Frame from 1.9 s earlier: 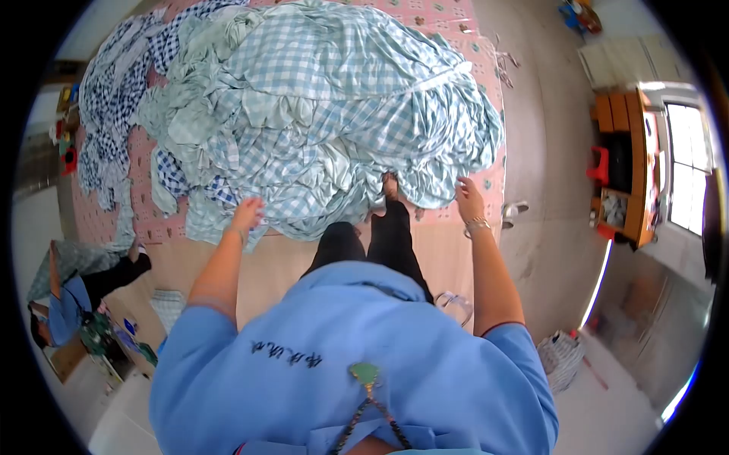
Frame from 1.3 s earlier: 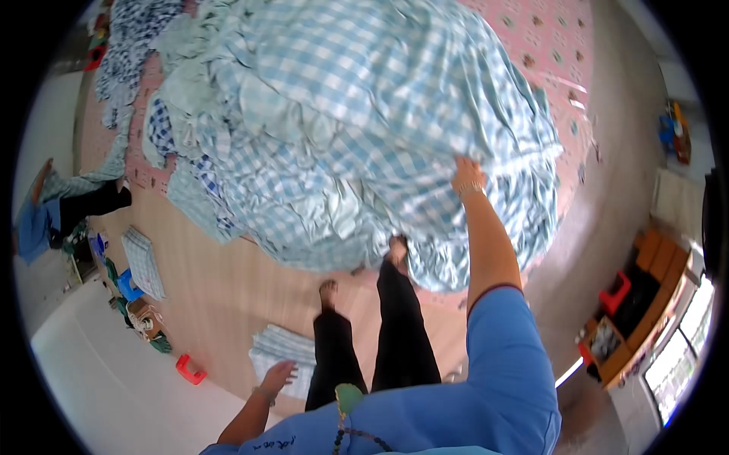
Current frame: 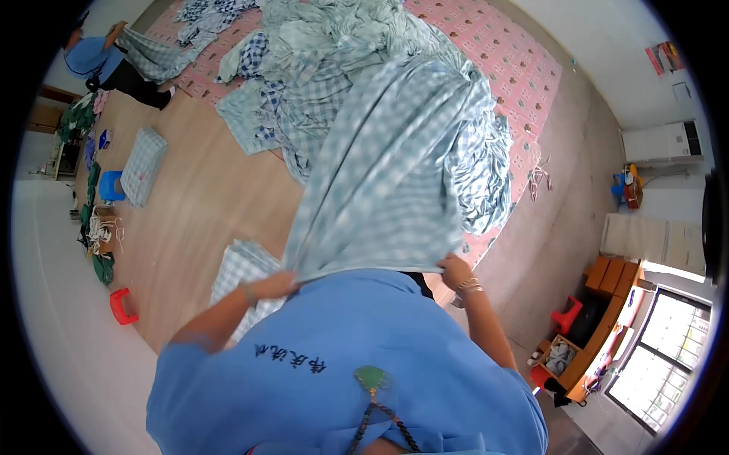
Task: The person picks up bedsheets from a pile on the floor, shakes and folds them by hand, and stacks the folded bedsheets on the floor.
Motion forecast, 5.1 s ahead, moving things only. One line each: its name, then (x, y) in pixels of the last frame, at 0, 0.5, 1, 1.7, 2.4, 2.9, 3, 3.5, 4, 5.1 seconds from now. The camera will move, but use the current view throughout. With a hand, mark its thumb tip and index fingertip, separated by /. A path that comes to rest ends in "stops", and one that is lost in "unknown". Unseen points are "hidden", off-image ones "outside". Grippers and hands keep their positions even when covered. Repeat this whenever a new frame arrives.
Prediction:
light blue and white checkered bedsheet: (385, 176) (508, 237) (519, 272) (470, 264) (503, 311) (467, 290) (467, 283) (465, 310) (460, 331) (443, 317)
left hand: (299, 276)/(302, 270) (378, 242)/(390, 230) (375, 270)/(375, 256) (245, 220)/(248, 214) (425, 371)/(439, 357) (435, 336)/(453, 322) (434, 340)/(453, 328) (402, 358)/(412, 350) (419, 414)/(412, 415) (415, 398)/(431, 400)
right hand: (442, 270)/(437, 265) (587, 310)/(588, 300) (544, 357)/(546, 355) (572, 303)/(574, 292) (455, 351)/(456, 343) (452, 323)/(452, 316) (454, 317)/(453, 312) (474, 339)/(475, 336) (487, 334)/(488, 324) (436, 324)/(428, 320)

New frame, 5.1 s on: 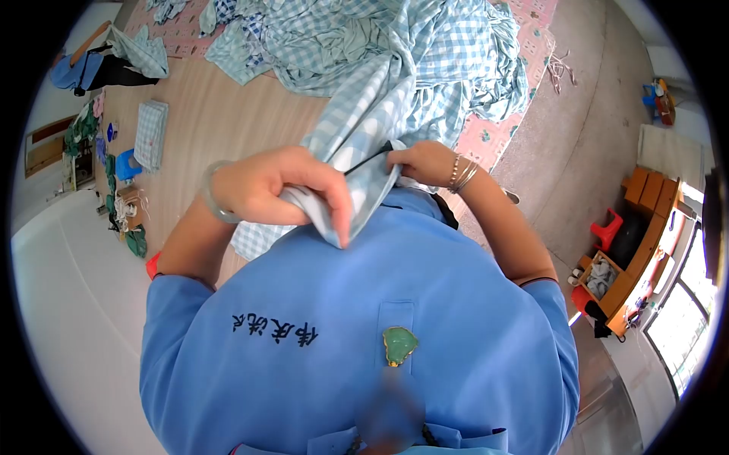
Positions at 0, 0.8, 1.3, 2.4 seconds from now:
light blue and white checkered bedsheet: (370, 114) (405, 97) (417, 110) (412, 109)
left hand: (299, 217)/(330, 224) (406, 161)/(381, 155) (409, 113)/(410, 115) (416, 166)/(433, 154)
right hand: (408, 166)/(394, 160) (362, 211)/(367, 207) (366, 211)/(370, 205) (457, 165)/(451, 154)

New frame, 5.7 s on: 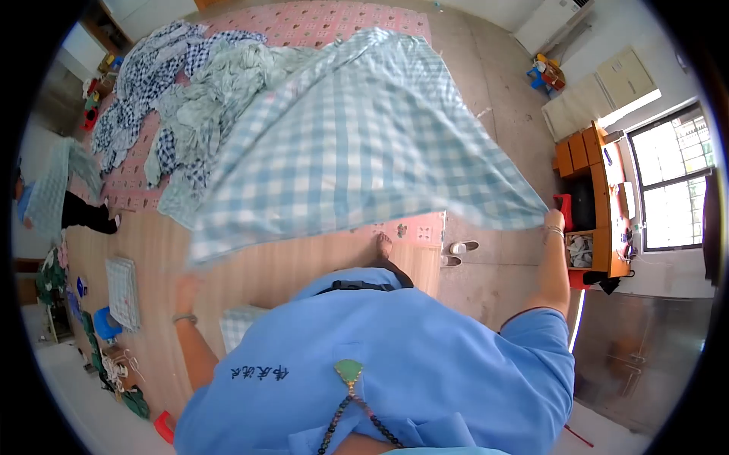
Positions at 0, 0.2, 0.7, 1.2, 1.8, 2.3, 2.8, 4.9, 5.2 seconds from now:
light blue and white checkered bedsheet: (359, 148) (330, 169) (366, 145) (447, 160) (477, 139) (511, 144) (471, 212) (365, 175) (354, 171)
left hand: (197, 282)/(192, 272) (254, 266)/(246, 240) (384, 204)/(395, 200) (429, 149)/(433, 145) (472, 182)/(469, 167) (517, 219)/(528, 212) (426, 133)/(422, 126) (326, 191)/(330, 191) (327, 173)/(334, 175)
right hand: (542, 210)/(543, 211) (447, 169)/(443, 165) (413, 232)/(413, 233) (508, 251)/(510, 241) (568, 216)/(566, 213) (635, 333)/(632, 331) outside (432, 220)/(424, 207) (475, 224)/(469, 208)

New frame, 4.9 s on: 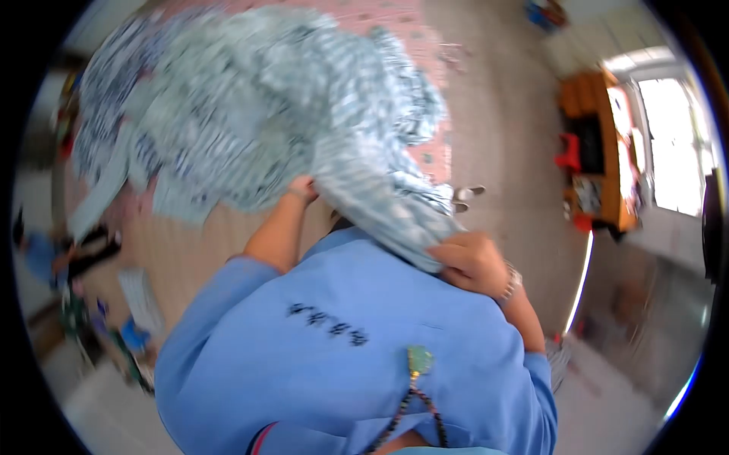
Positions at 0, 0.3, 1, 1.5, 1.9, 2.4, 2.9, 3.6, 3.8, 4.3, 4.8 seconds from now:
light blue and white checkered bedsheet: (359, 171) (345, 173) (360, 164) (411, 152) (404, 154) (414, 143) (387, 148) (375, 157) (378, 148) (381, 150) (333, 173)
left hand: (318, 176)/(322, 174) (316, 158)/(323, 157) (316, 110)/(323, 111) (464, 206)/(471, 205) (444, 214)/(451, 212) (450, 210)/(460, 202) (337, 137)/(345, 126) (229, 189)/(232, 186) (236, 206)/(236, 201) (270, 177)/(273, 177) unknown
right hand: (445, 266)/(435, 255) (494, 285)/(488, 269) (559, 404)/(567, 385) (484, 201)/(482, 194) (464, 223)/(465, 212) (487, 202)/(478, 183) (493, 159)/(492, 151) (639, 184)/(634, 173) (588, 207)/(585, 203) (482, 259)/(476, 262) unknown

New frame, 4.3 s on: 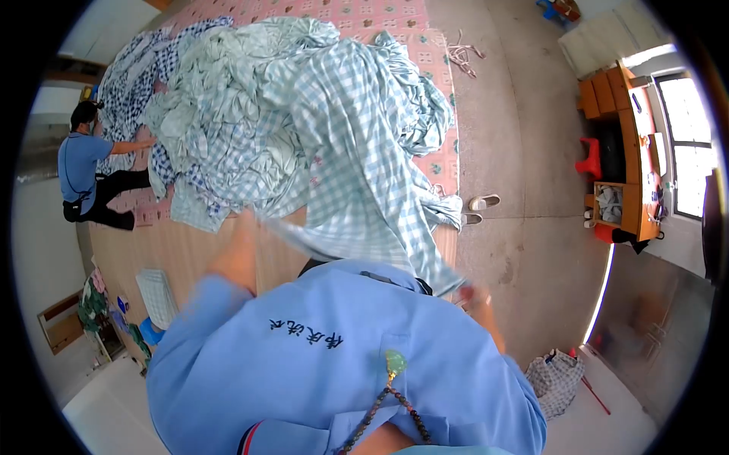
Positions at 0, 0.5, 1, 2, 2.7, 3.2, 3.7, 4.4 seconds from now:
light blue and white checkered bedsheet: (364, 171) (292, 208) (150, 300) (231, 208) (205, 169) (225, 199) (214, 129) (120, 134)

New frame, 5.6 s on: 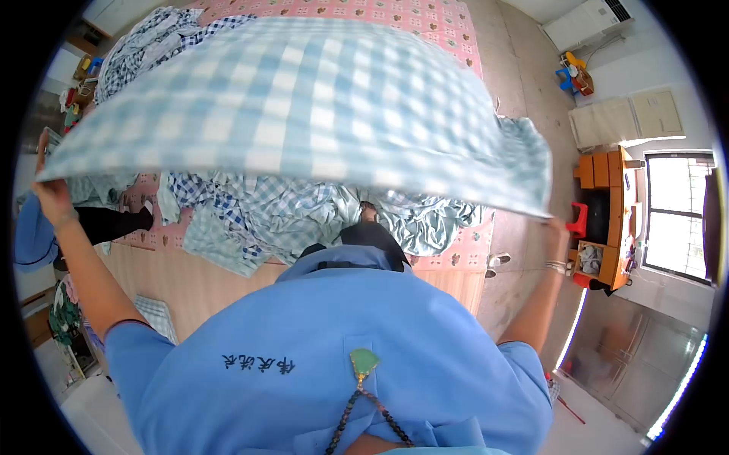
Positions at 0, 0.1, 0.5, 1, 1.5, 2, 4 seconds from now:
light blue and white checkered bedsheet: (313, 108) (307, 131) (316, 158) (338, 119) (342, 120) (298, 170) outside
left hand: (38, 177)/(48, 157) (56, 206)/(64, 189) (86, 232)/(93, 223) (128, 168)/(131, 182) (182, 180)/(180, 185) (289, 179)/(299, 169) outside
right hand: (547, 223)/(547, 220) (497, 234)/(498, 232) (452, 206)/(453, 205) (396, 107)/(392, 100) (406, 108)/(406, 107) (303, 232)/(291, 227) outside

